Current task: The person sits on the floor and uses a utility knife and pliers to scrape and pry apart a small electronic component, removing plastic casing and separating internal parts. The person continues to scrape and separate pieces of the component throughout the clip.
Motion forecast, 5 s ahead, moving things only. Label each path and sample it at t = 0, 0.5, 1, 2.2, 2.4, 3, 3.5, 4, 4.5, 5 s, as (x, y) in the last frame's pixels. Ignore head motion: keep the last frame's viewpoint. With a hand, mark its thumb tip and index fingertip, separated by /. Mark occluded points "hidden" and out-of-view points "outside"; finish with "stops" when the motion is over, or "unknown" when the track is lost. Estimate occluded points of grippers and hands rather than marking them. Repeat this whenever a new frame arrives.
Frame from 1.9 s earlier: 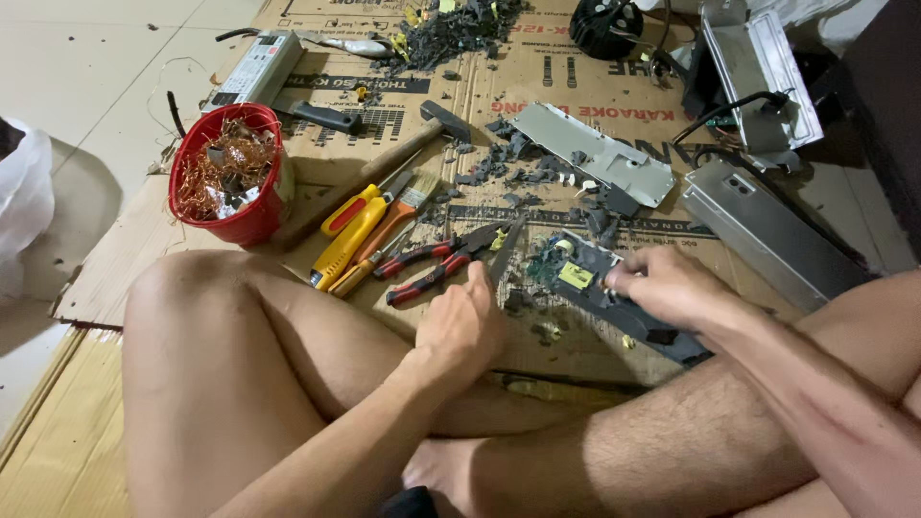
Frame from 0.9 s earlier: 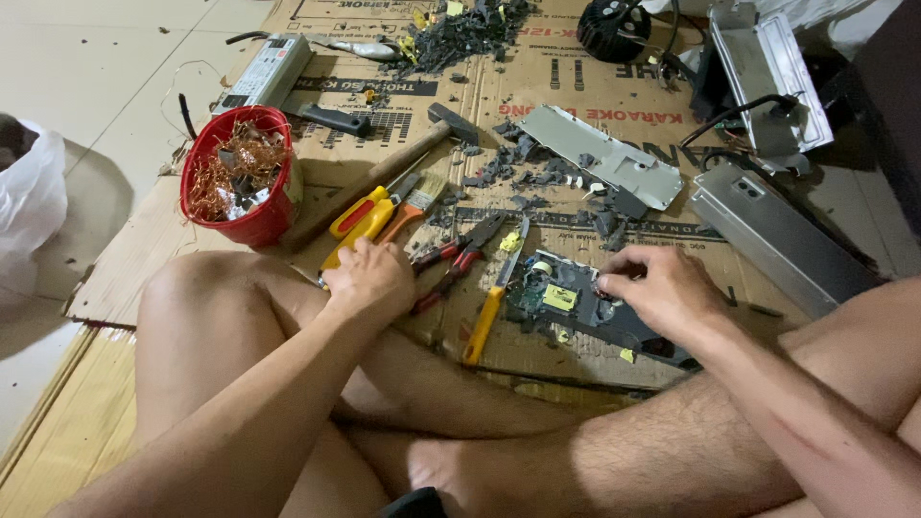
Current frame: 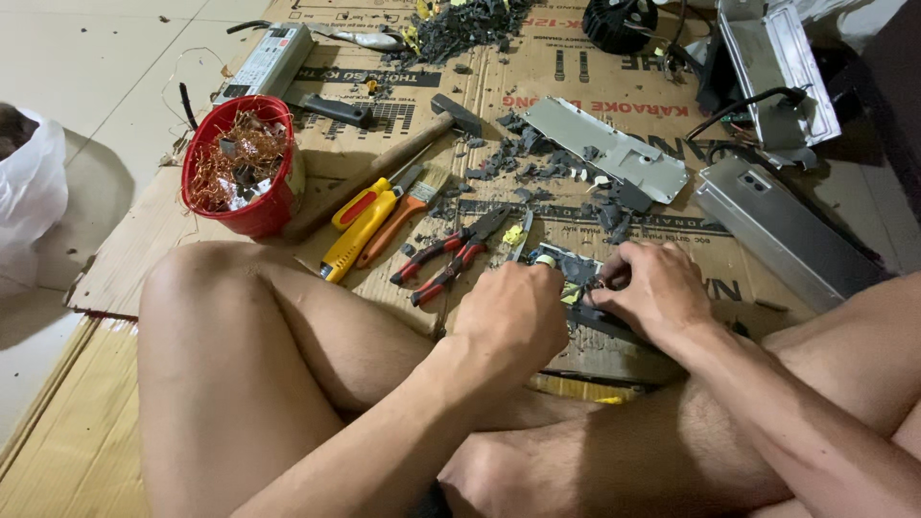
small orange-handled screwdriver: hidden (586, 290) hidden (543, 274) (550, 254) (528, 246) (543, 249) (541, 241) (535, 239) (563, 266)
small copper coil component: (596, 285) (597, 286) (613, 273) (592, 271) (589, 270) (571, 266) (573, 261) (573, 261) (584, 258) (598, 279)
left hand: (544, 312)/(550, 315) (566, 321)/(560, 324) (601, 312)/(588, 321) (572, 285)/(557, 284) (587, 276)/(566, 270) (554, 267)/(548, 259) (575, 272)/(561, 252) (557, 261)/(558, 244) (550, 266)/(549, 251) (563, 281)/(572, 280)
right hand: (591, 297)/(604, 278) (590, 295)/(603, 280) (583, 307)/(605, 289) (593, 297)/(597, 272) (591, 283)/(581, 262) (582, 280)/(578, 258) (587, 267)/(577, 259) (594, 264)/(576, 266) (591, 255)/(579, 250) (602, 271)/(604, 274)

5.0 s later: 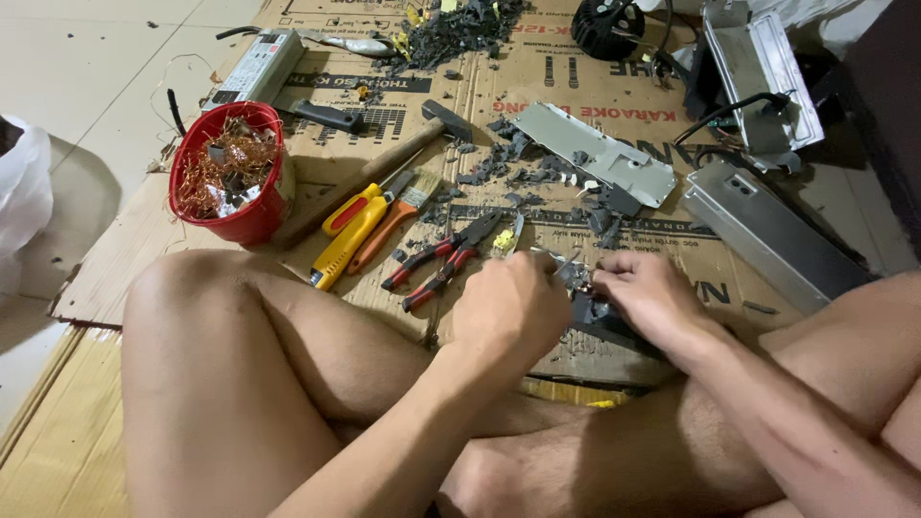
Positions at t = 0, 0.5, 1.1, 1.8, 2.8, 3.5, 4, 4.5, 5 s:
small orange-handled screwdriver: (551, 272) (564, 297) (564, 296) (564, 294) (560, 281) (551, 284) (556, 275) (560, 267) (551, 252)
small copper coil component: (589, 283) (584, 284) (584, 284) (578, 280) (578, 277) (579, 275) (578, 277) (578, 272) (586, 264)
left hand: (553, 286)/(562, 285) (550, 293)/(555, 314) (555, 319)/(559, 315) (563, 307)/(577, 295) (550, 286)/(561, 292) (544, 300)/(559, 295) (549, 301)/(554, 312) (545, 260)/(539, 277) (536, 257)/(541, 255)

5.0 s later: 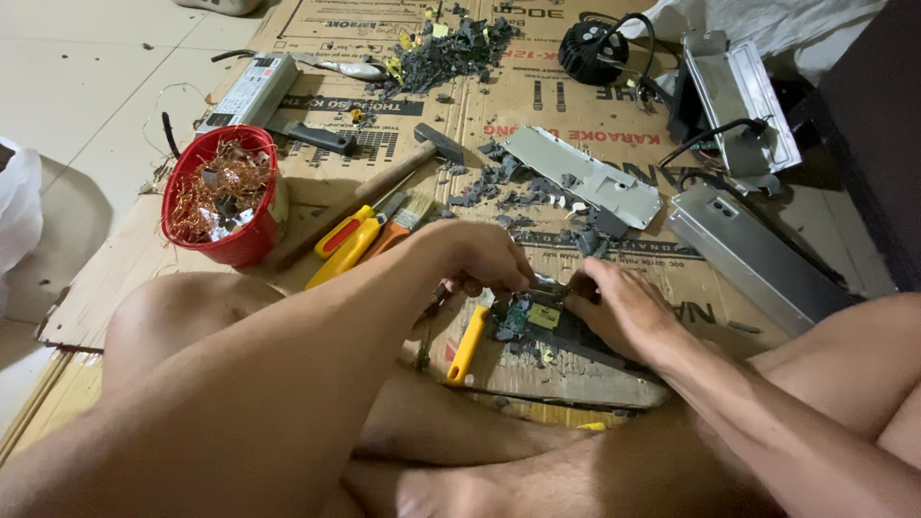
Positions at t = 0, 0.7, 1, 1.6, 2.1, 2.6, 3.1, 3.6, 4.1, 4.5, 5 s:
small orange-handled screwdriver: (538, 281) (479, 317) (425, 347) stops
small copper coil component: (574, 286) (561, 300) (539, 308) (540, 310) (541, 311) (544, 310) (545, 309) (552, 301) (541, 300) (545, 309) (548, 303)
left hand: (525, 281)/(531, 278) (482, 331)/(484, 321) (536, 323)/(532, 312) (538, 318)/(535, 308) (534, 318)/(536, 318) (538, 315)/(542, 316) (538, 313)/(544, 306) (486, 281)/(487, 264) (535, 296)/(529, 289) (539, 318)/(548, 311) (545, 314)/(548, 309)
right hand: (574, 284)/(574, 290) (559, 305)/(569, 296) (551, 318)/(551, 309) (539, 319)/(543, 310) (541, 322)/(548, 314) (555, 305)/(556, 299) (548, 304)/(550, 296) (555, 302)/(554, 290) (554, 310)/(549, 296) (543, 327)/(547, 309) (558, 315)/(550, 307)

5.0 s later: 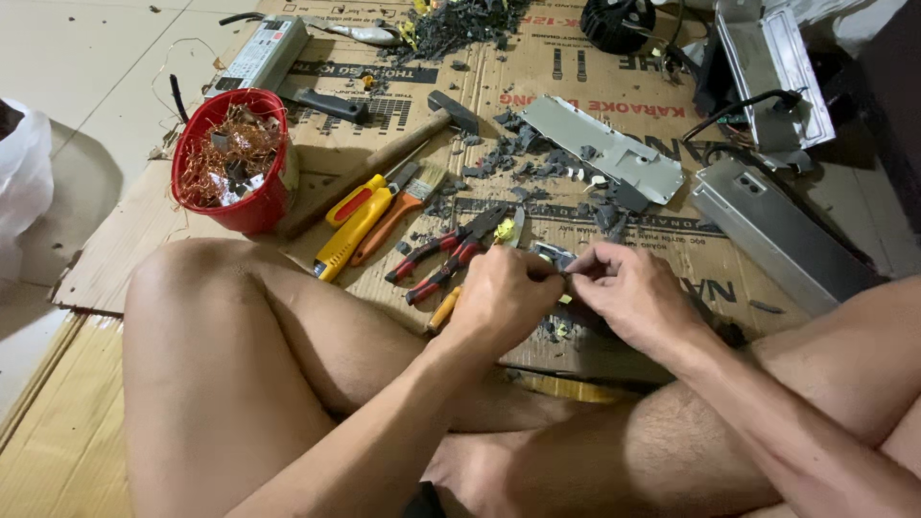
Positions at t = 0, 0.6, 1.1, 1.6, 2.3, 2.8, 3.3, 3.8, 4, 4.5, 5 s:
yellow-handled knife: (515, 227) (515, 227) (515, 227) (502, 264) (563, 268) (564, 265) (558, 256) (542, 292) (540, 290) (542, 292) (559, 270)
small copper coil component: (566, 275) (568, 261) (580, 262) (580, 259) (586, 260) (580, 258) stops
left hand: (562, 285)/(564, 281) (562, 267)/(558, 262) (490, 290)/(472, 268) (487, 294)/(483, 288) (577, 267)/(573, 248) (561, 266)/(565, 255) (554, 251)/(565, 256) (560, 250)/(564, 245) (560, 248)/(562, 239) (560, 253)/(568, 245) (561, 257)/(564, 243)
right hand: (576, 287)/(567, 279) (575, 255)/(564, 251) (585, 259)/(589, 253) (591, 262)/(588, 251) (579, 260)/(581, 246) (577, 256)/(578, 252) (585, 252)/(584, 241) (587, 253)/(586, 238) (592, 251)/(587, 236) (582, 254)/(583, 240) (585, 255)/(584, 247)

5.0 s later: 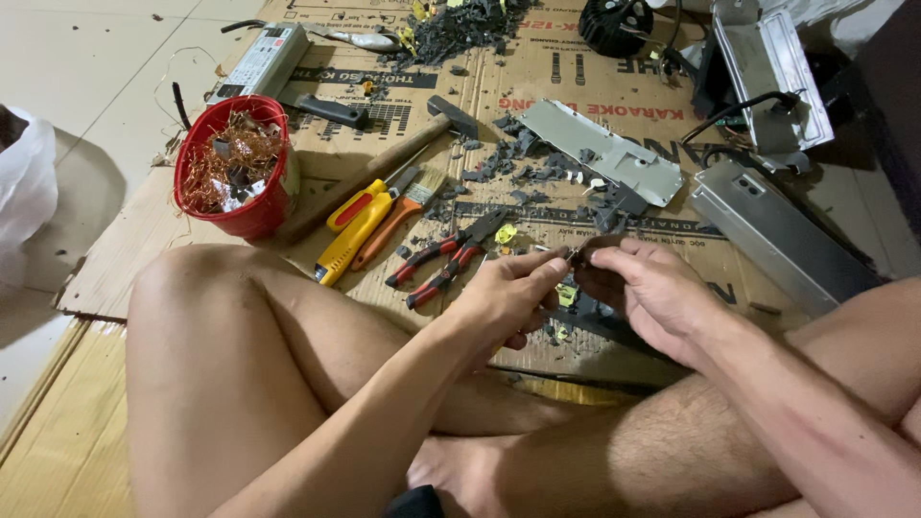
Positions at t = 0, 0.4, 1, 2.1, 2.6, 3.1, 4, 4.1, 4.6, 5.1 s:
yellow-handled knife: (557, 273) (537, 315) (545, 291) (549, 296) (557, 287) (564, 261) (555, 277) (546, 295) (571, 256) (567, 253)
right hand: (583, 258)/(582, 250) (584, 258)/(577, 247) (596, 247)/(588, 232) (582, 252)/(586, 235) (569, 261)/(576, 239) (565, 261)/(569, 240) (577, 256)/(577, 239) (575, 253)/(574, 237) (577, 258)/(580, 237) (582, 254)/(583, 238)

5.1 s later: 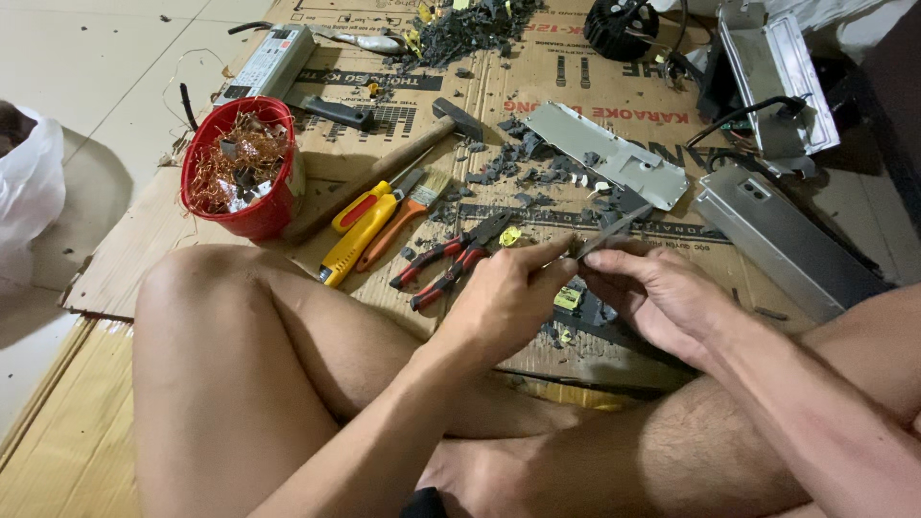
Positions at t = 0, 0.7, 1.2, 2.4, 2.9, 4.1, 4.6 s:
yellow-handled knife: (573, 256) (577, 254) (574, 257) (598, 255) (567, 290) (605, 254) (607, 255)
small copper coil component: (581, 258) (585, 255) (586, 256) (607, 257) stops
left hand: (564, 263)/(570, 242) (569, 264)/(578, 248) (570, 269)/(577, 253) (592, 268)/(595, 259) (578, 254)/(579, 254) (605, 264)/(595, 236) (602, 265)/(606, 243)
right hand: (587, 257)/(589, 241) (584, 252)/(580, 244) (575, 261)/(576, 249) (604, 264)/(604, 255) (609, 264)/(627, 244) (625, 259)/(620, 245) (617, 261)/(612, 249)

